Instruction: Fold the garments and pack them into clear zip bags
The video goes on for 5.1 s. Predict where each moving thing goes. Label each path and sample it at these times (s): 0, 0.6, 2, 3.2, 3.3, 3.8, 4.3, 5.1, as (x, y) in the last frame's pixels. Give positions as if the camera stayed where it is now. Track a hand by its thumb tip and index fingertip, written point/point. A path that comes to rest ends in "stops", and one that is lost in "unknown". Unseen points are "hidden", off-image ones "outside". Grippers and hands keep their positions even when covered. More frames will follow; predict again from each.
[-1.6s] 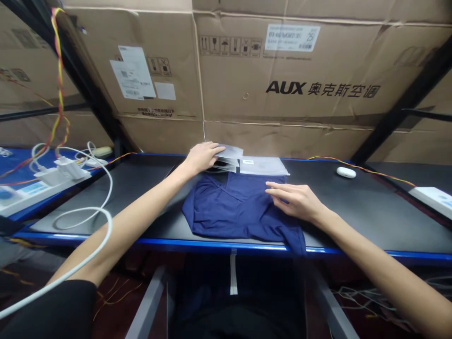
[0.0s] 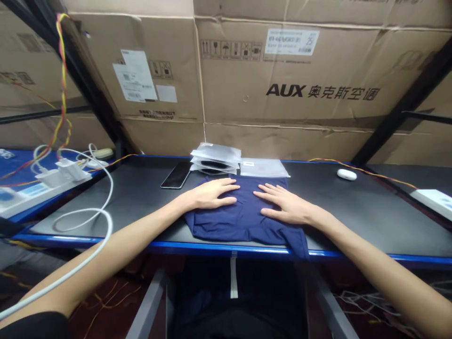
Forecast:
navy blue garment: (244, 210) (243, 213) (246, 206) (246, 192) (245, 193) (243, 192) (238, 191) (254, 191)
left hand: (236, 202)/(241, 188) (232, 183)/(229, 187) (228, 197)/(230, 193) (220, 180)/(217, 181) (220, 183)/(217, 182) (214, 184)/(193, 189) (200, 183)/(198, 180) (246, 202)/(246, 194)
right hand: (262, 214)/(253, 194) (278, 184)/(276, 188) (279, 200)/(272, 195) (282, 192)/(283, 194) (279, 191)/(288, 193) (275, 189)/(270, 184) (271, 199)/(263, 193) (272, 200)/(263, 189)

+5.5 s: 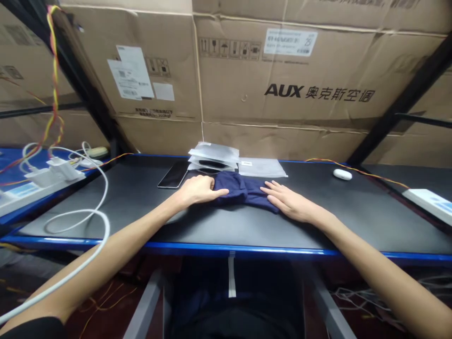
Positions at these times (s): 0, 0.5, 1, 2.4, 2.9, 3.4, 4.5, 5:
navy blue garment: (245, 189) (239, 188) (246, 193) (273, 204) (268, 203) (262, 200) (248, 186) (252, 179)
clear frosted zip bag: (261, 168) (261, 168) (261, 168) (247, 177) (246, 176) (246, 175) (252, 175) (254, 175)
left hand: (228, 190)/(210, 194) (225, 176)/(225, 165) (238, 192)/(244, 182) (238, 196)/(243, 190) (233, 190)/(234, 188) (233, 190)/(237, 189) (231, 188)/(240, 181) (232, 190)/(241, 188)
right hand: (268, 199)/(260, 190) (272, 201)/(268, 188) (272, 198)/(266, 187) (281, 222)/(268, 197) (278, 218)/(261, 200) (269, 213)/(256, 200) (244, 193)/(244, 186) (243, 187)/(241, 185)

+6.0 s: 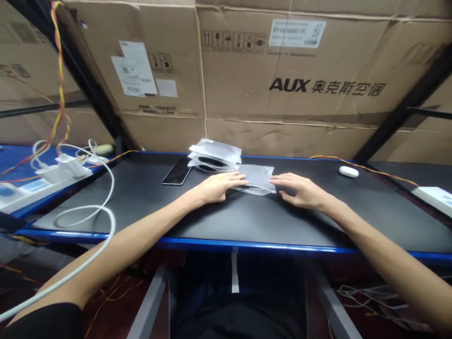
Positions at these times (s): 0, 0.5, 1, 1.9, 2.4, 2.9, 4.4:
clear frosted zip bag: (255, 179) (249, 177) (248, 178) (255, 183) (229, 145) (218, 143) (217, 143)
left hand: (221, 189)/(248, 182) (254, 198)/(258, 192) (258, 196)/(258, 196) (236, 191)/(249, 179) (217, 148)/(228, 142) (220, 155)/(218, 142) unknown
right hand: (281, 190)/(268, 184) (270, 196)/(262, 191) (271, 198)/(263, 196) (282, 194)/(271, 191) (278, 193)/(271, 194) (270, 202)/(264, 201) (252, 204)/(247, 182)

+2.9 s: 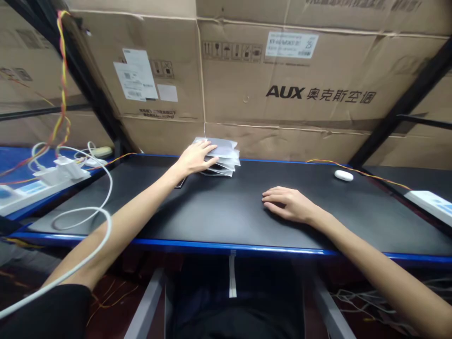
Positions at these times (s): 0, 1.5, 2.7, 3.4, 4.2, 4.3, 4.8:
right hand: (267, 206)/(261, 204) (250, 207)/(245, 186) (250, 207)/(245, 186) unknown

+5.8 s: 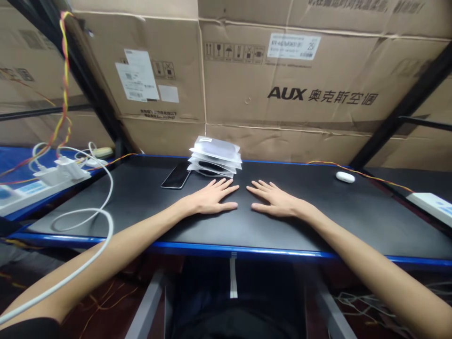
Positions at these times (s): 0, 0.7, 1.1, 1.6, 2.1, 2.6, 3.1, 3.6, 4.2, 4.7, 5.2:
clear frosted zip bag: (217, 148) (217, 148) (217, 148) (217, 148) (217, 148) (217, 148) (234, 163) (248, 189) (241, 189) (255, 187) (259, 188)

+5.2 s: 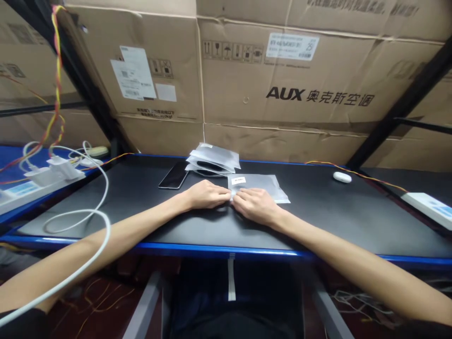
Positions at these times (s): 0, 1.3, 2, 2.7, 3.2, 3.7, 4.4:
navy blue garment: (254, 186) (248, 186) (248, 184) (251, 186) (253, 202) (248, 217) (250, 205)
clear frosted zip bag: (257, 188) (247, 187) (247, 185) (254, 185) (253, 183) (264, 176) (260, 169)
left hand: (226, 199)/(227, 201) (222, 203)/(232, 203) (243, 211)/(246, 197) (255, 192)/(256, 180) (239, 200)/(252, 202) (227, 217)/(245, 220) (232, 210)/(246, 206)
right hand: (234, 201)/(237, 204) (279, 198)/(281, 206) (276, 201)/(277, 206) (274, 205)/(273, 208) (280, 199)/(283, 206) (280, 199)/(274, 186) (270, 181)/(270, 176)

